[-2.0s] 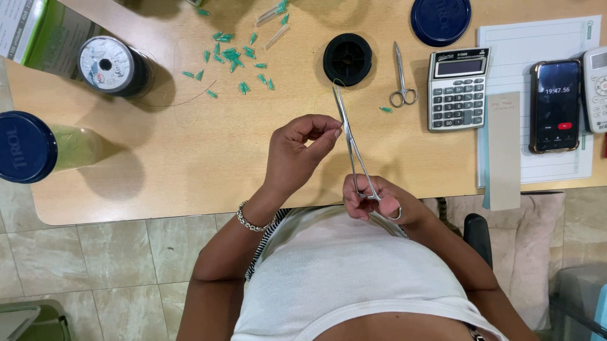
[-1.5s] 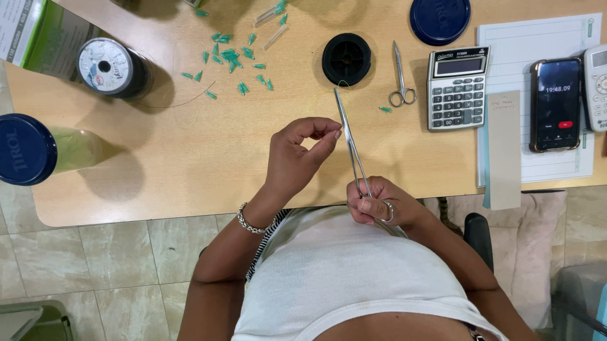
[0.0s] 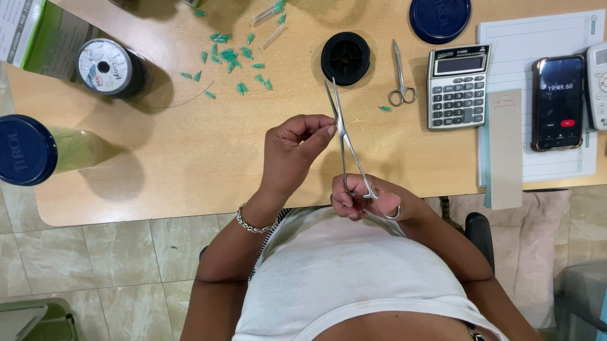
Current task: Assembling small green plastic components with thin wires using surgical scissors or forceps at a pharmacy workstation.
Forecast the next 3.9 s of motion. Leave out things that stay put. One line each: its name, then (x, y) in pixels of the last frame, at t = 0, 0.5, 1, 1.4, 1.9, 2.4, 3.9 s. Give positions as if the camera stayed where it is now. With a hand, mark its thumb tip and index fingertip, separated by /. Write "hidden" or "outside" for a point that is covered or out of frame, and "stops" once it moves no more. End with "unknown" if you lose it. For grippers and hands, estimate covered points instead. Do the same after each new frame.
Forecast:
steel locking forceps: (345, 140) (345, 142) (345, 142) (346, 142) (346, 143) (363, 160) (349, 164)
curved needle with thin yellow thread: (337, 119) (333, 117) (333, 117) (335, 118) (336, 118) (330, 124) (308, 125)
left hand: (336, 130)/(333, 124) (331, 128)/(330, 122) (327, 129)/(328, 121) (328, 131)/(328, 123) (329, 133)/(330, 123) (323, 131)/(327, 123) (298, 134)/(304, 125)
right hand: (404, 202)/(346, 204) (389, 192)/(364, 204) (404, 185)/(364, 203) (400, 184)/(363, 206) (396, 186)/(360, 205) (392, 221)/(393, 207) (373, 203)/(379, 174)

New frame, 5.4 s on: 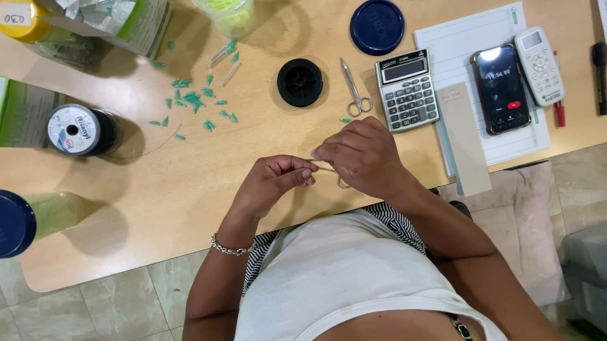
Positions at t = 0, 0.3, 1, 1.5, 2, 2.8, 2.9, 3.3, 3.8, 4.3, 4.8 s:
steel locking forceps: (324, 170) (317, 161) (307, 162) stops
curved needle with thin yellow thread: (312, 162) (308, 165) (315, 184) (305, 173) (295, 169) (311, 162) (310, 162) (314, 184) (310, 183) (314, 175) (304, 165)
left hand: (310, 174)/(314, 169) (297, 158)/(297, 149) (312, 199)/(314, 180) (302, 188)/(300, 168) (297, 178)/(294, 157) (306, 173)/(316, 163) (305, 172)/(315, 163) (312, 193)/(302, 174) (309, 189)/(304, 164) (314, 176)/(314, 172) (312, 166)/(312, 169)
right hand: (318, 148)/(321, 155) (314, 169)/(320, 173) (318, 172)/(317, 175) (313, 172)/(313, 176) (308, 173)/(307, 175) (320, 167)/(320, 175) (321, 166)/(321, 175) (310, 202)/(304, 181) (313, 182)/(313, 179) (318, 171)/(319, 170) (314, 175)/(312, 170)

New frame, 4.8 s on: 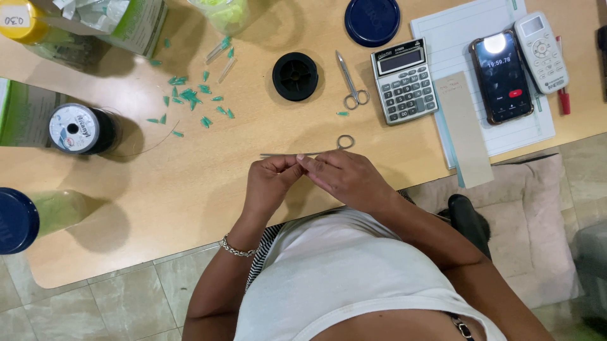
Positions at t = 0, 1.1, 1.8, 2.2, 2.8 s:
curved needle with thin yellow thread: (300, 159) (314, 130) (302, 123) (298, 130) (307, 134)
clear plastic needle cap: (227, 70) (228, 64) (280, 124) (281, 132) (285, 137)
left hand: (308, 160)/(309, 163) (233, 77)/(225, 65) (274, 131)/(288, 120) (277, 134)/(291, 126) (281, 139)/(294, 131)
right hand: (310, 168)/(308, 164) (317, 128)/(318, 132) (309, 117)/(310, 122) (306, 123)/(305, 130) (301, 143)/(298, 115)

